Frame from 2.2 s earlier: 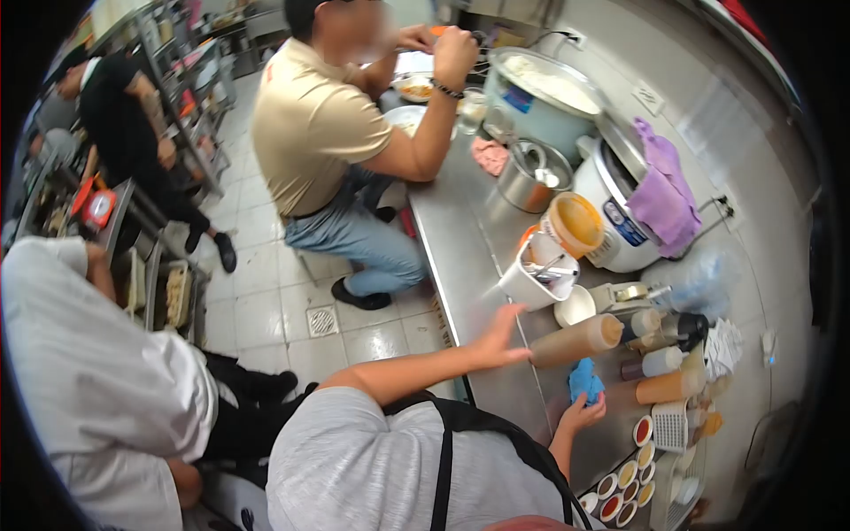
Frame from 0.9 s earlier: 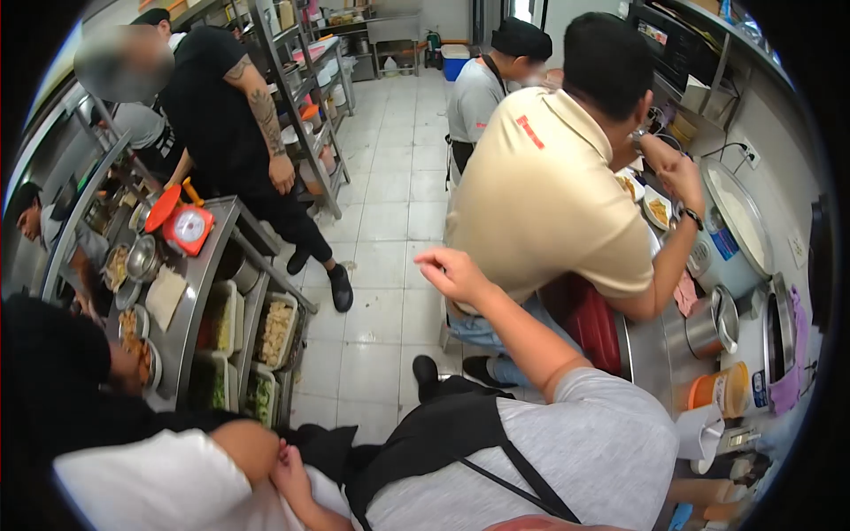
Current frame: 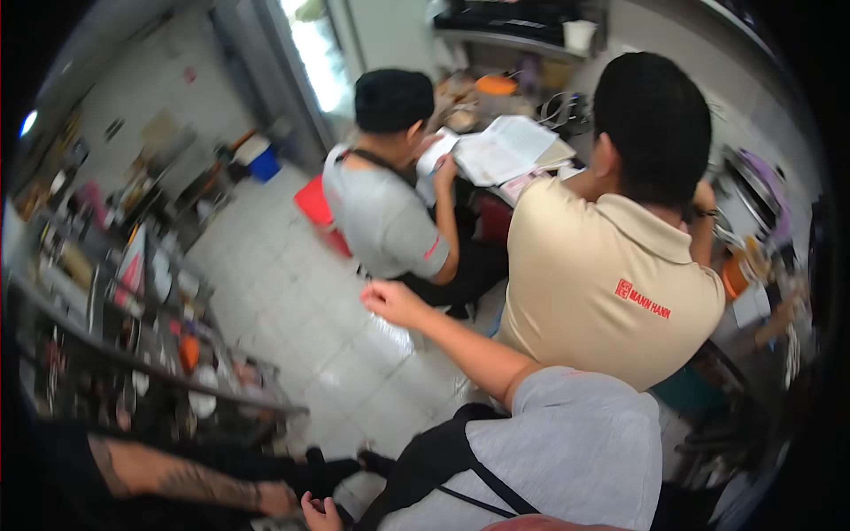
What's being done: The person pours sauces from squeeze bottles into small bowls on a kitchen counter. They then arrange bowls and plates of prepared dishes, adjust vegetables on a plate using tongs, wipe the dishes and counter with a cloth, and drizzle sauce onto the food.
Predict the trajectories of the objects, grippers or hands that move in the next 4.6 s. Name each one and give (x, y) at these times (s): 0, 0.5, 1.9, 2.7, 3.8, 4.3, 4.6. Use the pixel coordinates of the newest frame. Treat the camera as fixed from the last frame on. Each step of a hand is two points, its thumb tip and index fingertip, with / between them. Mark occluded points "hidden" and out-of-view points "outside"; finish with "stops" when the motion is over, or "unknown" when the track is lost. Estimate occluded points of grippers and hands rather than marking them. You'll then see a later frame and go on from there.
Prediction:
left hand: (331, 498)/(310, 492) (310, 351)/(301, 338) (341, 238)/(361, 242) (334, 216)/(361, 220) (333, 193)/(354, 207) (350, 217)/(364, 237) (366, 244)/(375, 262)
right hand: (366, 304)/(365, 300) (389, 286)/(392, 282) (411, 366)/(422, 370) (400, 384)/(407, 391) (398, 398)/(398, 404) (383, 413)/(381, 416) (332, 410)/(339, 414)

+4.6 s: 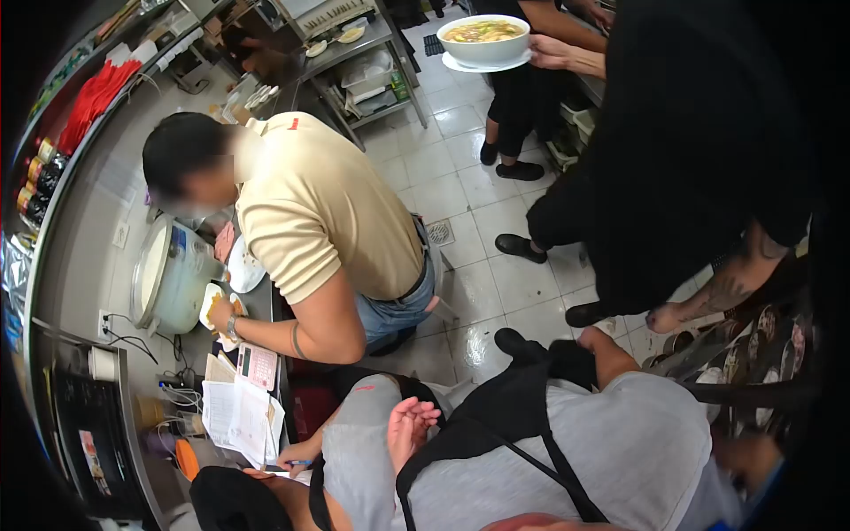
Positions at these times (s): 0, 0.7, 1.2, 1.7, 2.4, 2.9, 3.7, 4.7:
left hand: (404, 418)/(413, 400) (489, 241)/(487, 226) (446, 164)/(445, 157) (395, 127)/(393, 125) (373, 82)/(368, 83) (308, 98)/(304, 100) (283, 120)/(279, 123) (257, 110)/(257, 114)
right hand: (581, 344)/(576, 340) (560, 259)/(562, 257) (526, 215)/(530, 215) (508, 177)/(509, 178) (406, 93)/(405, 96) (326, 64)/(322, 66) (344, 81)/(344, 81) (358, 37)/(356, 39)

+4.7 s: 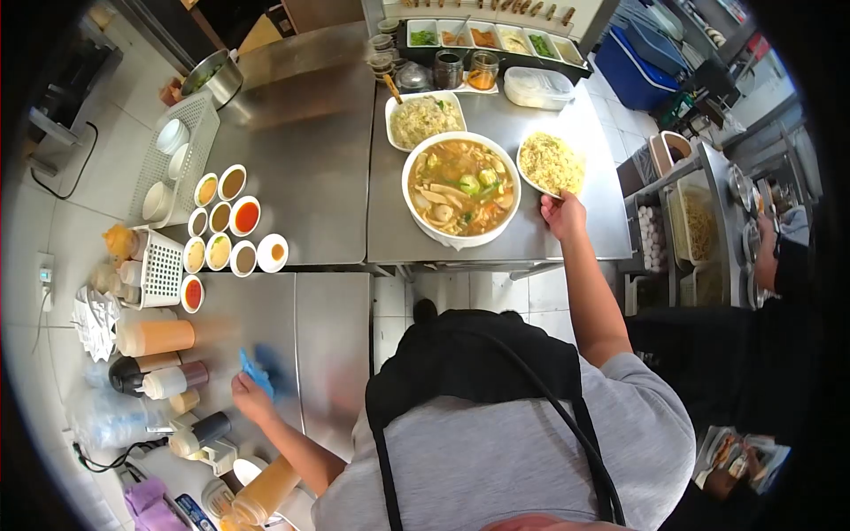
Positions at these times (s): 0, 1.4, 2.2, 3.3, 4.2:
blue cloth: (256, 374) (399, 212) (404, 224) (399, 206) (471, 276)
white dish of yellow fried rice: (551, 163) (551, 138) stops
left hand: (244, 371)/(245, 372) (397, 164)/(396, 166) (405, 189)/(390, 196) (425, 208)/(419, 207) (451, 255)/(458, 257)
right hand: (565, 191)/(555, 190) (578, 174)/(565, 174) (579, 175)/(567, 174) (575, 176)/(565, 174) (489, 282)/(479, 277)

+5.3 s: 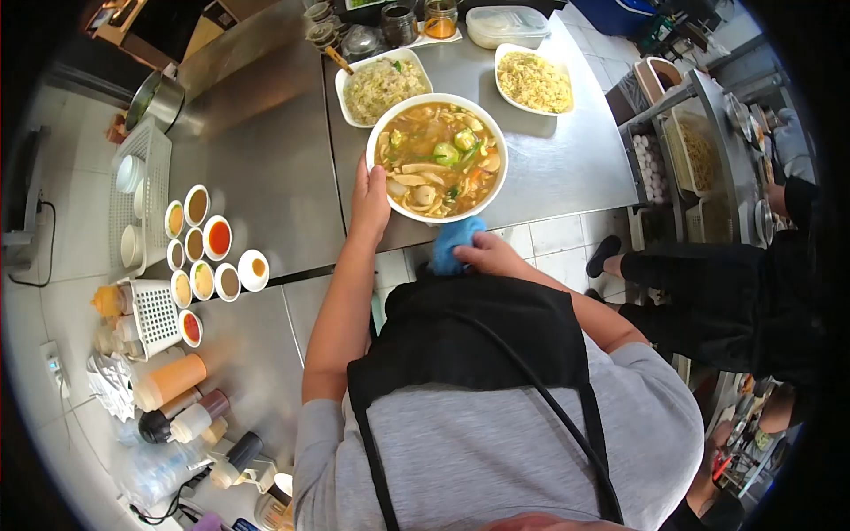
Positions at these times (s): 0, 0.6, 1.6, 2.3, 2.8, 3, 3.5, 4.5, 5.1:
blue cloth: (454, 244) (517, 181) (352, 301) (269, 365) (248, 387) (242, 402) (240, 404) (261, 458) (274, 385)
large white soup bowl with saucer: (437, 158) (437, 157) (330, 372) (289, 436) stops
left hand: (376, 166)/(375, 150) (376, 166)/(374, 158) (316, 422)/(304, 406) (296, 467)/(291, 453) (296, 469)/(290, 456) (297, 468)/(291, 455) (297, 468)/(290, 455) (298, 468)/(294, 454) (308, 467)/(301, 454)
right hand: (460, 243)/(460, 247) (509, 144)/(514, 138) (341, 313)/(322, 294) (235, 369)/(229, 371) (241, 416)/(243, 412) (247, 431)/(250, 427) (253, 431)/(257, 431) (261, 442)/(261, 439) (271, 389)/(276, 378)

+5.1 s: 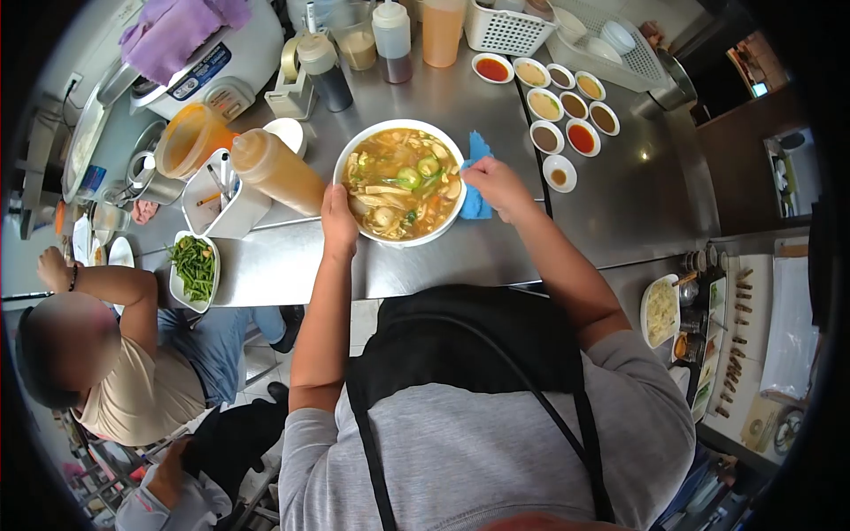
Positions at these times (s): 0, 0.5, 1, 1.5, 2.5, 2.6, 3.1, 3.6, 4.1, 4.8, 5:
blue cloth: (477, 183) (482, 186) (502, 244) (499, 222) (499, 222) (495, 229) (560, 213) (556, 203) (555, 237) (536, 234) (533, 237)
small white bowl with a dab of brown sauce: (559, 174) (559, 174) (559, 174) (565, 174) (506, 111) stops
right hand: (461, 172)/(465, 177) (468, 150)/(465, 145) (482, 202)/(473, 195) (512, 183)/(524, 160) (486, 173)/(491, 144) (486, 203)/(487, 180) (587, 185)/(592, 175) (579, 165)/(580, 159) (558, 193)/(548, 185) (464, 192)/(460, 170) (465, 192)/(458, 175)

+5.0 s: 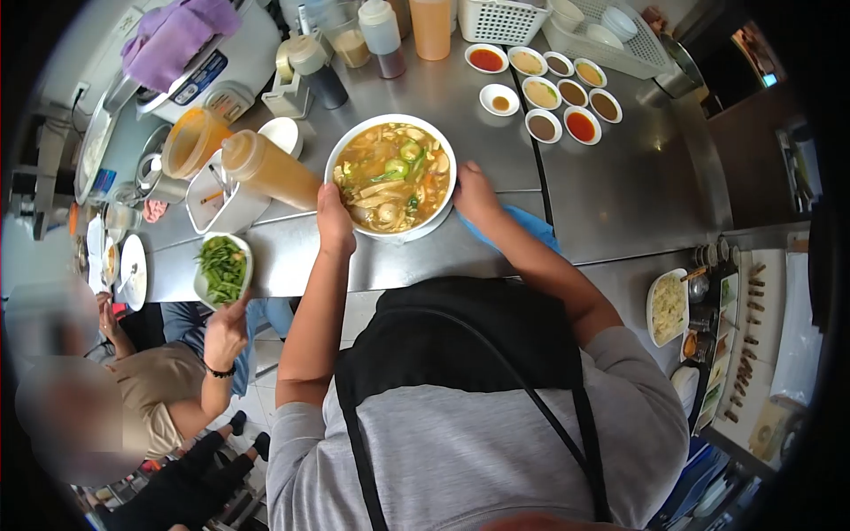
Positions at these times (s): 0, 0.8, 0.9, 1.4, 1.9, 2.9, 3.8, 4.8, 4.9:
blue cloth: (523, 227) (483, 244) (493, 242) (425, 242) (461, 197) (420, 209) (478, 192) (319, 196) (319, 196)
large white soup bowl with saucer: (390, 177) (404, 157) (403, 157) (405, 151) (394, 116) (376, 111) (421, 113) (356, 116) (356, 116)
white plate of green vegetables: (223, 269) (223, 269) (268, 222) (271, 221) (267, 226) (264, 224) (267, 222) (248, 228) (248, 228)
large squeeze bottle of tan sauce: (272, 170) (272, 170) (272, 170) (272, 170) (272, 170) (272, 170) (272, 170) (250, 141) (254, 132)
left hand: (329, 184)/(341, 174) (262, 235)/(257, 227) (256, 242)/(244, 240) (275, 247)/(272, 240) stops
right hand: (455, 182)/(447, 165) (448, 230)/(440, 218) (431, 242)/(423, 230) (417, 211)/(413, 211) (451, 126)/(449, 122) (394, 157)/(393, 164) (469, 132)/(474, 133) (266, 161)/(278, 91) (266, 151)/(281, 83)

